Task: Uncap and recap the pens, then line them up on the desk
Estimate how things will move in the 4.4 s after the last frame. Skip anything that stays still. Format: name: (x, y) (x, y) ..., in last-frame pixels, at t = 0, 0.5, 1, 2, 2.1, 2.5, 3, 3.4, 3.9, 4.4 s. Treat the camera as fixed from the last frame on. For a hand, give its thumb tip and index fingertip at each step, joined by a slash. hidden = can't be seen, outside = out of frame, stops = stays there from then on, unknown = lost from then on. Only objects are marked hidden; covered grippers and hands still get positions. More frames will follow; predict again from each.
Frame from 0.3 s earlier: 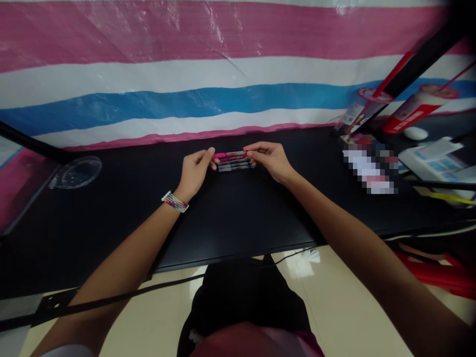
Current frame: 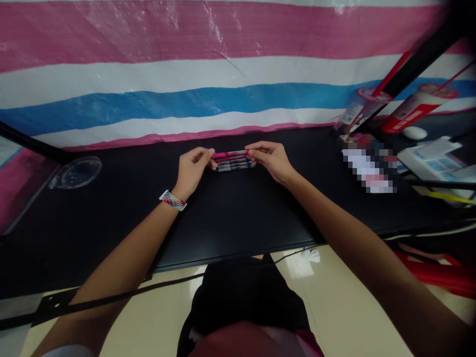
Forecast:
pink capped pen: (231, 154) (232, 154) (239, 144) (232, 153) (231, 152) (235, 154) (236, 151) (238, 150) (238, 147) (238, 146)
left hand: (216, 150)/(214, 157) (214, 149)/(213, 163) (209, 145)/(204, 155) (222, 158)/(216, 146) (222, 157)/(216, 145) (221, 158)/(220, 154) stops
right hand: (247, 153)/(246, 150) (248, 152)/(246, 149) (258, 146)/(257, 142) (246, 154)/(244, 150) (246, 153)/(245, 149) (247, 154)/(245, 150) (253, 148)/(245, 142) (259, 146)/(240, 143) (258, 141)/(241, 141) (258, 138)/(241, 142)

